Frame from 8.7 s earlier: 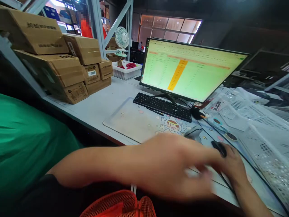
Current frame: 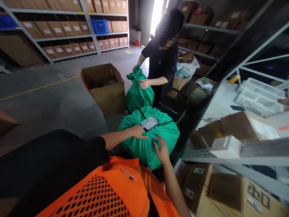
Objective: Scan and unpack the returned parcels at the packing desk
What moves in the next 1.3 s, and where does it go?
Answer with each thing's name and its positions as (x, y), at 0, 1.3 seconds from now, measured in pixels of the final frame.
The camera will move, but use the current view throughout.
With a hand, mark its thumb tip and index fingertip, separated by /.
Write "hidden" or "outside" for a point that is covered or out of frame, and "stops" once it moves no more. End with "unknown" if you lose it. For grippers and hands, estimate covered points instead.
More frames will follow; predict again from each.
green drawstring sack of parcels: (149, 136) (72, 118)
left hand: (146, 136)/(142, 133) (76, 118)/(78, 125)
right hand: (154, 142)/(154, 137) (70, 113)/(73, 113)

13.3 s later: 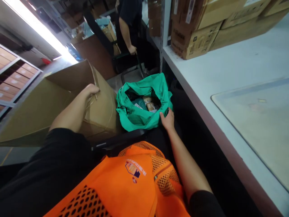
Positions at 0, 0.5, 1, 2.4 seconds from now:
large open cardboard box: (63, 105) (69, 108) stops
left hand: (102, 86)/(99, 88) (141, 100)/(140, 99) (136, 111)/(134, 110) (142, 104)/(140, 103)
right hand: (161, 112)/(168, 107) (160, 107)/(163, 100) (154, 116)/(159, 109) (159, 119)/(165, 112)

